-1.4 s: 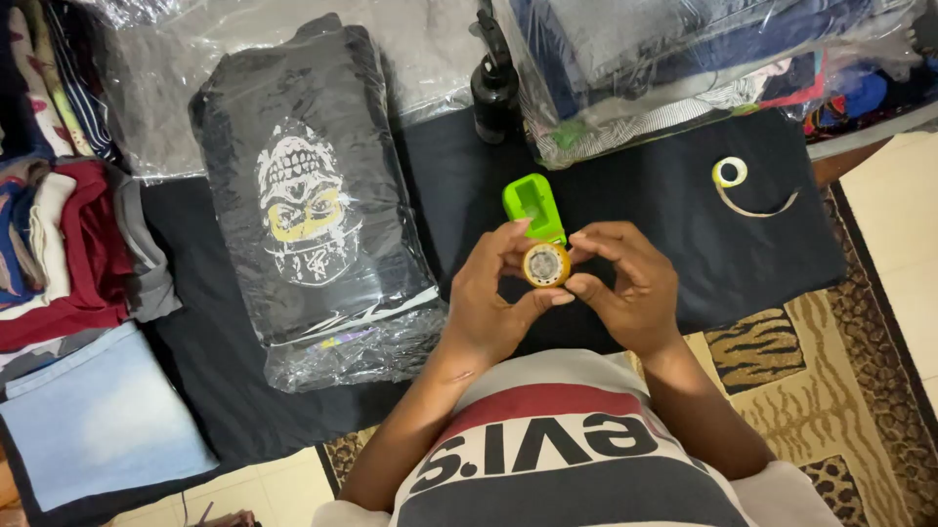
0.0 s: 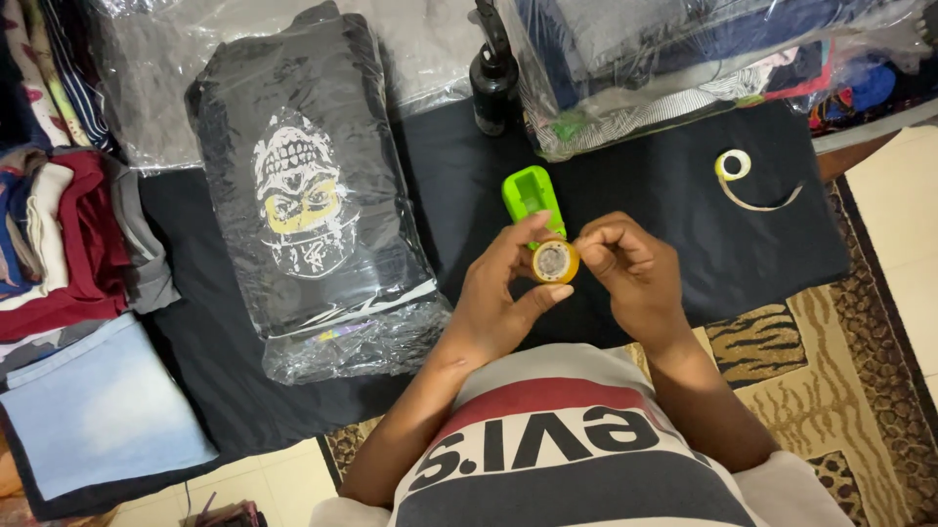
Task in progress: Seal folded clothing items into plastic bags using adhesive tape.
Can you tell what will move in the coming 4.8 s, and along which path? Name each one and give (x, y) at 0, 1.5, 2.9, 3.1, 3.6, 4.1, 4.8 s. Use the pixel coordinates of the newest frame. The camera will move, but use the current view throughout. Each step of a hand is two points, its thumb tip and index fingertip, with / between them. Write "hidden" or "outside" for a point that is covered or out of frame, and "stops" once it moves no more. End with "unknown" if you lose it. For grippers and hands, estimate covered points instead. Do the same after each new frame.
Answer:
yellow adhesive tape roll: (554, 262) (549, 202) (542, 189) (545, 188) (545, 187) (553, 192) (552, 192)
green tape dispenser: (533, 202) (533, 202) (536, 192) (539, 192) (539, 194) (550, 198) (554, 199)
left hand: (568, 289)/(545, 216) (551, 228)/(552, 185) (546, 202)/(543, 170) (548, 205)/(545, 172) (553, 209)/(545, 170) (551, 214)/(553, 168) (553, 223)/(539, 165)
right hand: (582, 247)/(581, 254) (568, 210)/(576, 215) (556, 205)/(556, 205) (559, 205)/(562, 209) (569, 211)/(573, 220) (582, 230)/(577, 241) (576, 237)/(576, 246)

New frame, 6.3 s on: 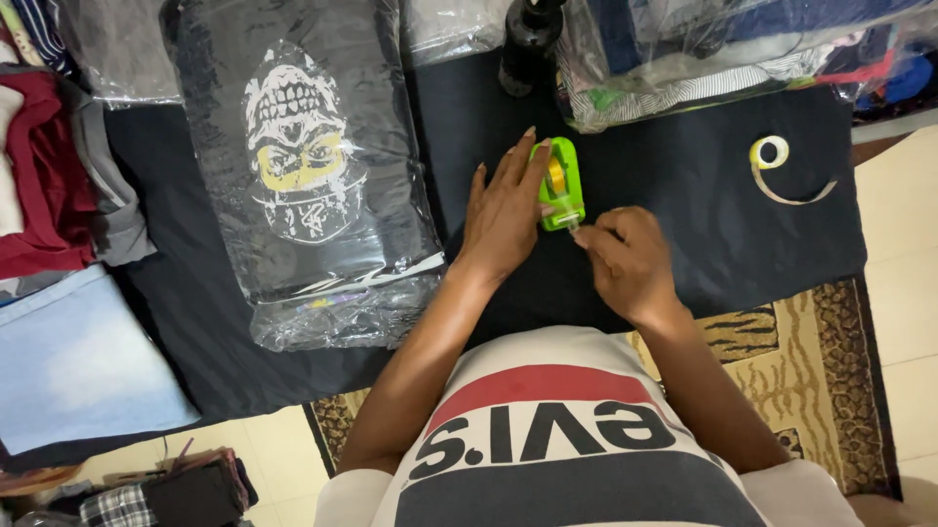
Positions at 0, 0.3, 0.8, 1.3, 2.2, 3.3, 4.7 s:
yellow adhesive tape roll: (557, 174) (557, 173) (551, 156) stops
green tape dispenser: (560, 183) (560, 183) (557, 182) (548, 165) stops
black skull-print shirt in clear plastic bag: (305, 149) (305, 149) (305, 149) (305, 149) (325, 122) (288, 139) (266, 150)
left hand: (550, 208)/(547, 145) (555, 207)/(547, 141) (550, 204)/(543, 139) (453, 240)/(431, 185) (294, 314)/(237, 257) (309, 320)/(338, 290) (282, 339)/(292, 332)
right hand: (586, 233)/(577, 234) (587, 238)/(576, 240) (589, 247)/(574, 246) (545, 297)/(550, 298) (460, 250)/(471, 196) (373, 350)/(369, 315) (343, 310)/(346, 303)

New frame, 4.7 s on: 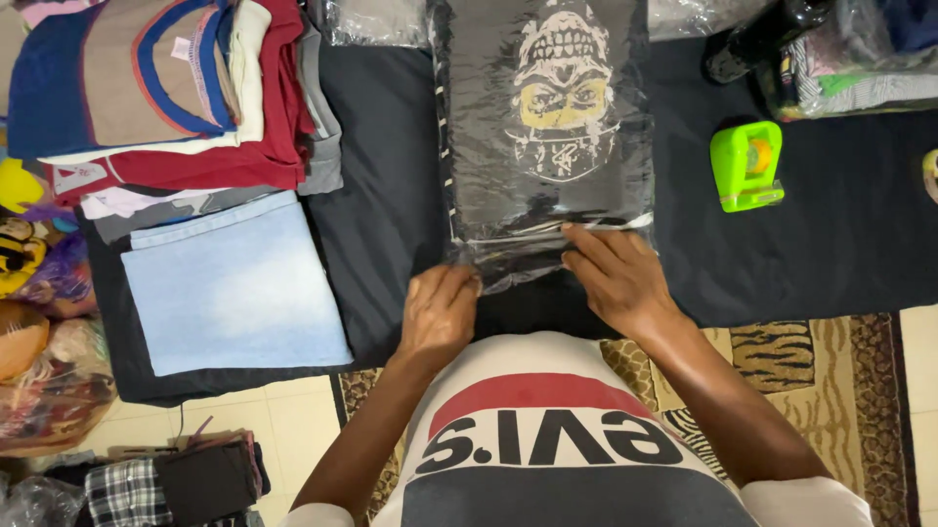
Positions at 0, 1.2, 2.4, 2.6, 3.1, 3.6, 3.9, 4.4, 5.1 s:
black skull-print shirt in clear plastic bag: (548, 100) (547, 79) (551, 102) (550, 103) (543, 104) (540, 100) (549, 97) stops
left hand: (479, 286)/(482, 283) (470, 240)/(467, 243) (454, 285)/(454, 282) (450, 283)/(453, 278) (427, 253)/(440, 257) (425, 241)/(439, 247) (425, 240)/(437, 247) (581, 277)/(556, 239) (705, 200)/(739, 144)
right hand: (572, 261)/(565, 257) (645, 219)/(644, 218) (646, 272)/(645, 267) (651, 270)/(652, 269) (650, 261)/(658, 265) (607, 301)/(612, 264) (579, 254)/(592, 259) (581, 230)/(592, 232) (802, 194)/(779, 205)

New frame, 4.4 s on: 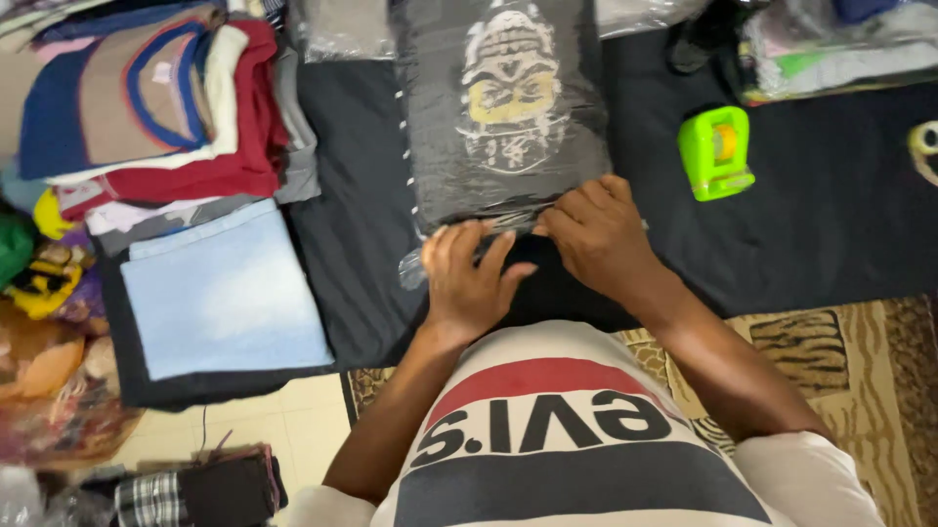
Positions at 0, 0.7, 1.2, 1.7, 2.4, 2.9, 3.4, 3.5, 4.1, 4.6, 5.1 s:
green tape dispenser: (715, 152) (715, 152) (718, 170) (719, 169) (717, 173) (719, 172) (719, 171) (718, 169) (715, 150) stops
left hand: (538, 265)/(511, 229) (669, 183)/(697, 124) (691, 165)/(737, 125) (693, 157)/(732, 127) (680, 170)/(725, 129) (702, 162)/(729, 124) (693, 159)/(730, 121) (686, 160)/(729, 120) (701, 211)/(687, 190) (608, 200)/(602, 197) (496, 239)/(506, 199)
right hand: (533, 219)/(548, 221) (776, 170)/(755, 183) (729, 205)/(736, 195) (706, 234)/(731, 225) (724, 209)/(729, 180) (741, 211)/(738, 213) (729, 207)/(747, 204) (722, 215)/(743, 208) (701, 219)/(737, 179) (596, 222)/(613, 169) (587, 233)/(594, 232)

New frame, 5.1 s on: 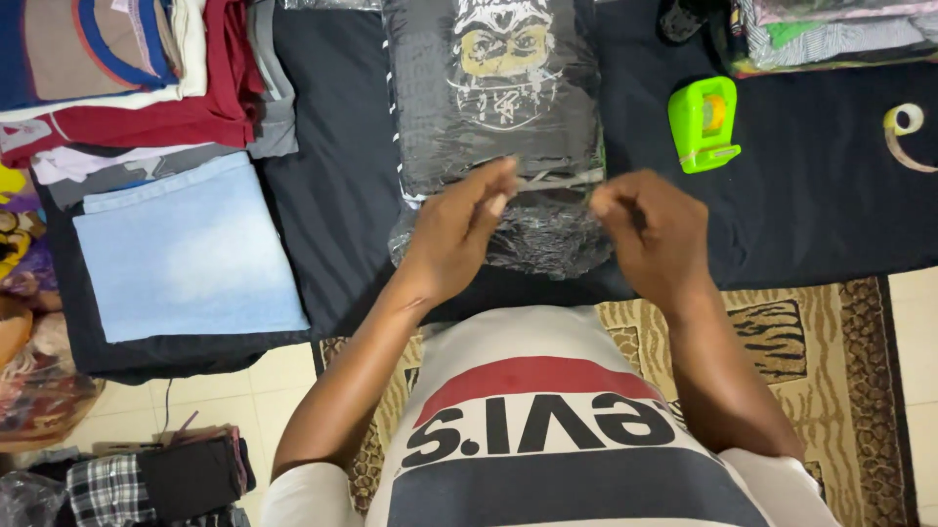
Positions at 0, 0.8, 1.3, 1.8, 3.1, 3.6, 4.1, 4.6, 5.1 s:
black skull-print shirt in clear plastic bag: (498, 62) (501, 64) (502, 67) (505, 66) (505, 66) (508, 74) (512, 76) stops
left hand: (499, 205)/(512, 163) (513, 239)/(513, 234) (511, 230)/(517, 229) (519, 249)/(520, 237) (516, 262)/(518, 247) (499, 217)/(515, 132) (484, 228)/(503, 131) (472, 232)/(495, 138) (468, 232)/(481, 138)
right hand: (592, 203)/(597, 202) (546, 235)/(547, 219) (526, 245)/(551, 254) (530, 212)/(551, 231) (545, 252)/(548, 253) (532, 240)/(543, 242) (531, 198)/(546, 196) (532, 186)/(543, 181) (538, 177)/(543, 173)

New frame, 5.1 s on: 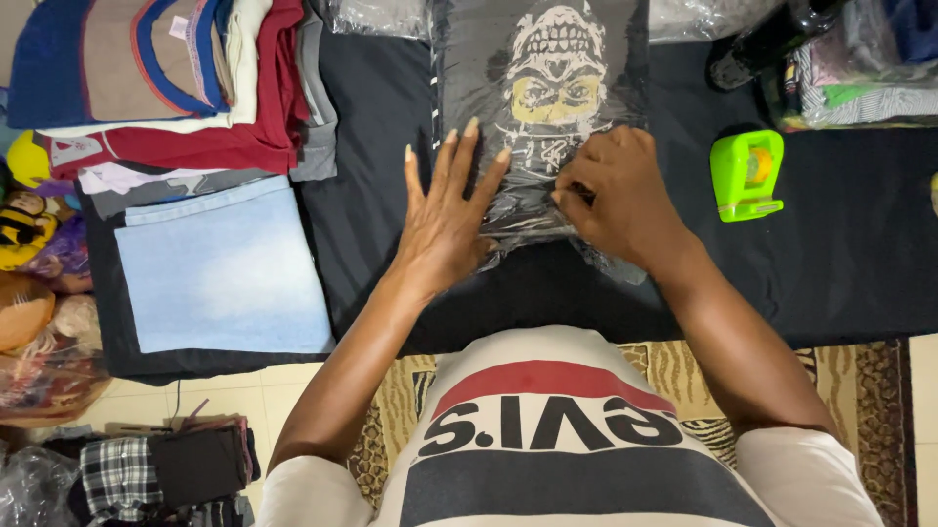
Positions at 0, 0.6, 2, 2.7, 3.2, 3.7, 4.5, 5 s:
green tape dispenser: (747, 176) (747, 176) (747, 176) (747, 176) (747, 176) (723, 173) (720, 176) (751, 163)
black skull-print shirt in clear plastic bag: (542, 95) (531, 90) (519, 95) (521, 62) stops
left hand: (485, 245)/(505, 153) (394, 275)/(384, 252) (391, 225)/(379, 227) (369, 158)/(366, 156) (684, 184)/(703, 115) (687, 184)/(717, 137) (686, 177)/(722, 134) (717, 216)/(705, 196)
right hand: (559, 195)/(564, 191) (643, 276)/(661, 250) (615, 216)/(612, 219) (678, 214)/(679, 205) (744, 186)/(729, 193) (730, 192)/(726, 198) (702, 232)/(699, 232) (711, 228)/(706, 213)

